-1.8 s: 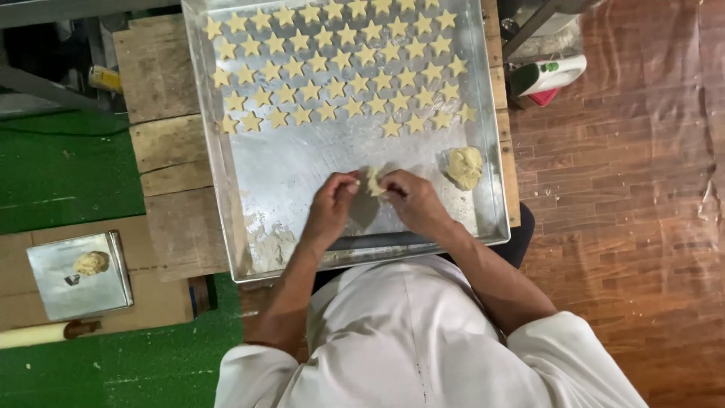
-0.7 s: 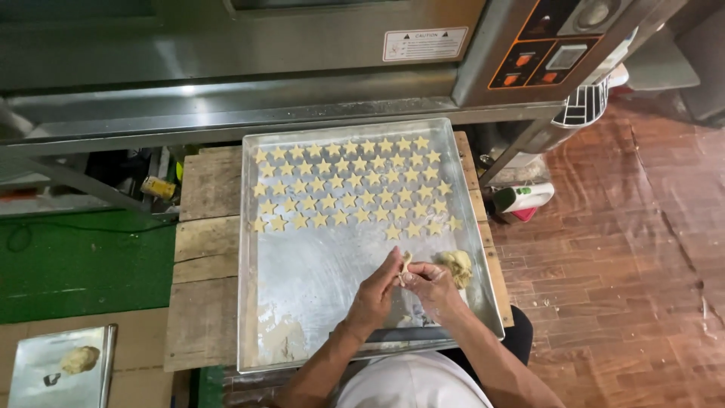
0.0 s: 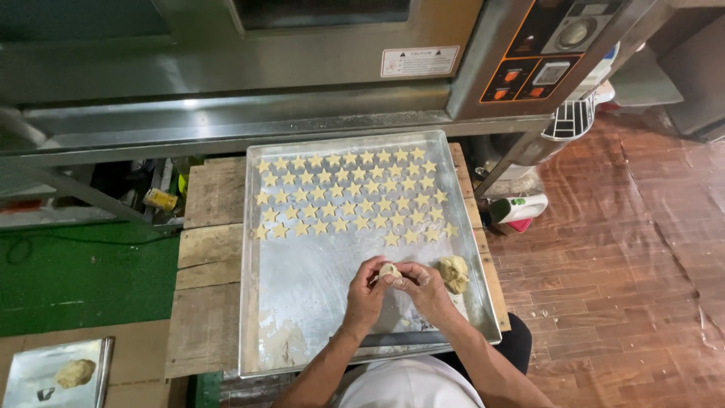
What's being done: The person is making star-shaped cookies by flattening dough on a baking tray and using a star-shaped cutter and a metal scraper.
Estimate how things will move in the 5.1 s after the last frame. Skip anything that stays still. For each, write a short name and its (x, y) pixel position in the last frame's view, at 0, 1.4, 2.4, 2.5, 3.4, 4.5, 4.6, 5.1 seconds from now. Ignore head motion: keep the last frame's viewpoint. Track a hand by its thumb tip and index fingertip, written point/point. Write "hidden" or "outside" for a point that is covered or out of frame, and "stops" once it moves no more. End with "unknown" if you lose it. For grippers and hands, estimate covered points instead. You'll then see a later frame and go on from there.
small piece of dough: (389, 272) (396, 276) (400, 277) (401, 282) (389, 283) (398, 274) stops
left hand: (391, 275)/(385, 258) (394, 260)/(389, 258) (390, 265)/(399, 270) (398, 277)/(402, 273) (393, 289)/(392, 278) (396, 280)/(396, 261) (401, 283)/(403, 274) (392, 278)/(386, 290)
right hand: (386, 279)/(388, 265) (397, 277)/(405, 249) (402, 284)/(401, 270) (400, 286)/(398, 277) (389, 285)/(391, 289) (399, 281)/(397, 271) stops

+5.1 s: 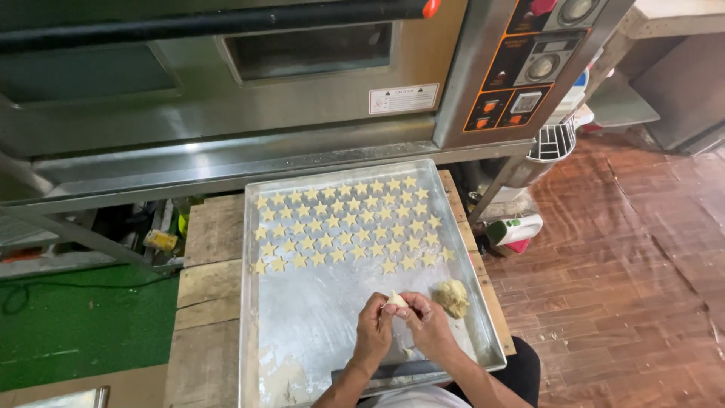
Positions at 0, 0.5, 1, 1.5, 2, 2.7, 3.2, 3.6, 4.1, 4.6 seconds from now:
small piece of dough: (397, 301) (378, 300) (444, 287) hidden hidden (420, 304) (414, 294) (410, 310) (416, 295) (394, 314)
left hand: (392, 304)/(387, 316) (378, 294)/(381, 295) (433, 301)/(451, 286) (446, 299)/(451, 289) (441, 299)/(446, 279) (425, 312)/(420, 290) (413, 292)/(412, 285) (401, 294)/(411, 298) (411, 296)/(410, 286) (385, 310)/(394, 312)
right hand: (398, 308)/(396, 303) (461, 313)/(458, 306) (453, 305)/(458, 288) (455, 313)/(456, 306) (477, 331)/(478, 320) (424, 309)/(428, 300) (416, 305)/(424, 284) (410, 310)/(414, 295) (414, 303)/(419, 283) (387, 328)/(397, 311)

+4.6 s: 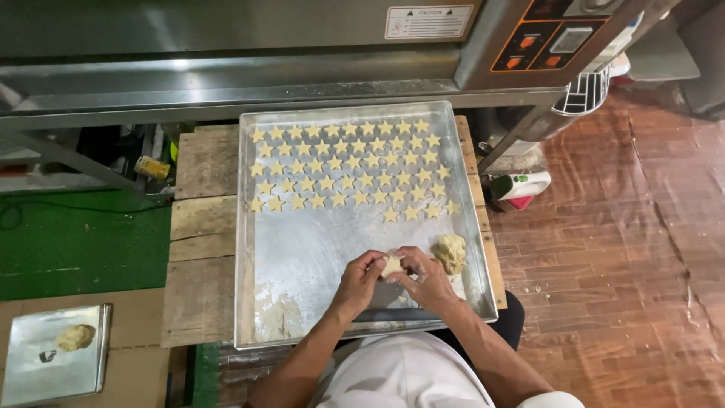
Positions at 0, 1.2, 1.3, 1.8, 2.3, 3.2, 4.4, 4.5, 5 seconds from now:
small piece of dough: (392, 265) (395, 226) (398, 233) (391, 248) (391, 265) (397, 273) (392, 252) (389, 253) (395, 239)
left hand: (383, 261)/(391, 263) (384, 236)/(388, 216) (386, 235)/(393, 228) (376, 237)/(390, 239) (389, 275)/(382, 252) (402, 285)/(395, 255) (387, 249)/(389, 241) (383, 245)/(384, 244) (388, 241)/(391, 232)
right hand: (384, 279)/(395, 263) (398, 239)/(409, 210) (401, 238)/(410, 217) (400, 248)/(401, 227) (395, 278)/(398, 263) (405, 260)/(394, 271) (388, 259)/(393, 242) (387, 260)/(391, 250) (394, 245)/(397, 234)

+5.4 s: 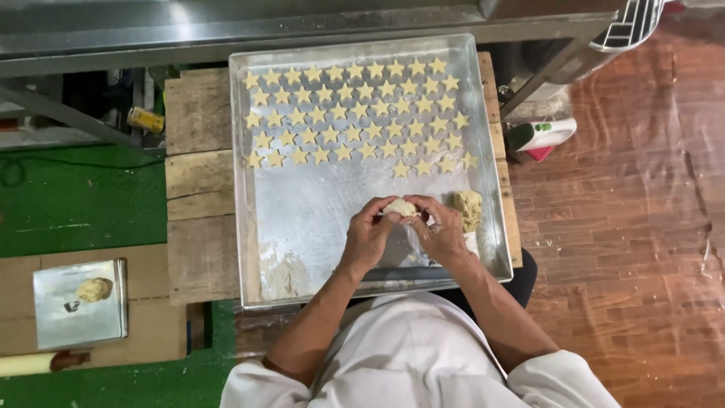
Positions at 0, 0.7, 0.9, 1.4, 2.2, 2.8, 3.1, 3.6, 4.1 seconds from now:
left hand: (398, 214)/(399, 201) (390, 206)/(392, 192) (391, 208)/(386, 184) (386, 193)/(383, 193) (401, 213)/(398, 192) (394, 212)/(396, 210) (398, 217)/(391, 199) (399, 216)/(401, 211) (381, 201)/(387, 191)
right hand: (397, 218)/(404, 196) (410, 206)/(412, 191) (402, 211)/(410, 196) (398, 200)/(401, 193) (409, 207)/(413, 187) (414, 204)/(407, 190) (404, 212)/(403, 199) (406, 214)/(407, 227) (403, 219)/(403, 192)

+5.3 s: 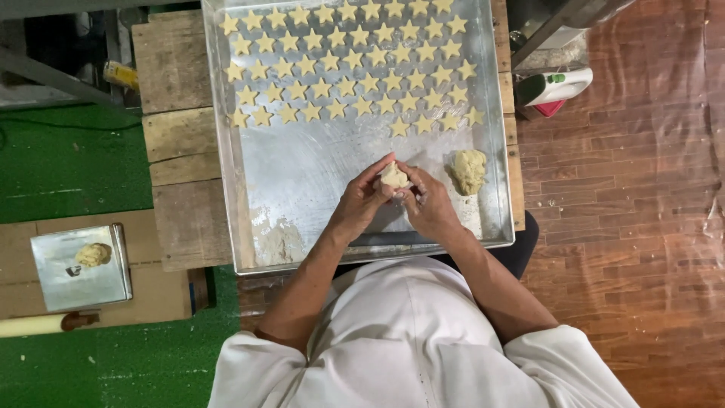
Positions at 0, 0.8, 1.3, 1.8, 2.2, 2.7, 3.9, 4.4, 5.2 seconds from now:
left hand: (395, 186)/(392, 154) (385, 161)/(396, 150) (392, 178)/(393, 160) (391, 168)/(394, 158) (389, 160)/(391, 157) (391, 156)/(396, 169) (397, 181)/(398, 196) (397, 170)/(395, 172) (377, 170)/(393, 178)
right hand: (398, 189)/(400, 161) (418, 170)/(402, 186) (403, 186)/(401, 160) (418, 168)/(417, 155) (397, 176)/(403, 155) (406, 177)/(414, 154) (413, 191)/(414, 148) (414, 176)/(413, 154) (407, 179)/(393, 162)

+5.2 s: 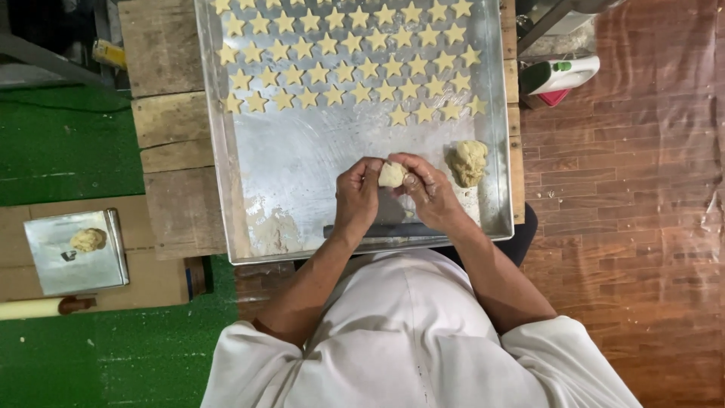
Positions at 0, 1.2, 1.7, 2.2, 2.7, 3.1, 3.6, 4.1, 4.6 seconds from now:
small piece of dough: (392, 175) (398, 160) (399, 157) (392, 171) (396, 163) (400, 171) (385, 158) (386, 174) (388, 162)
left hand: (376, 162)/(393, 170) (387, 156)/(386, 152) (393, 165)/(400, 167) (388, 171)/(393, 166) (388, 166)/(393, 177) (395, 174)/(393, 159) (378, 164)/(373, 148) (385, 171)/(390, 168) (386, 166)/(388, 156)
right hand: (407, 172)/(393, 154) (405, 163)/(409, 149) (400, 168)/(410, 147) (390, 186)/(403, 155) (394, 177)/(405, 143) (401, 180)/(406, 179) (397, 167)/(401, 149) (390, 180)/(394, 162) (390, 179)/(397, 145)

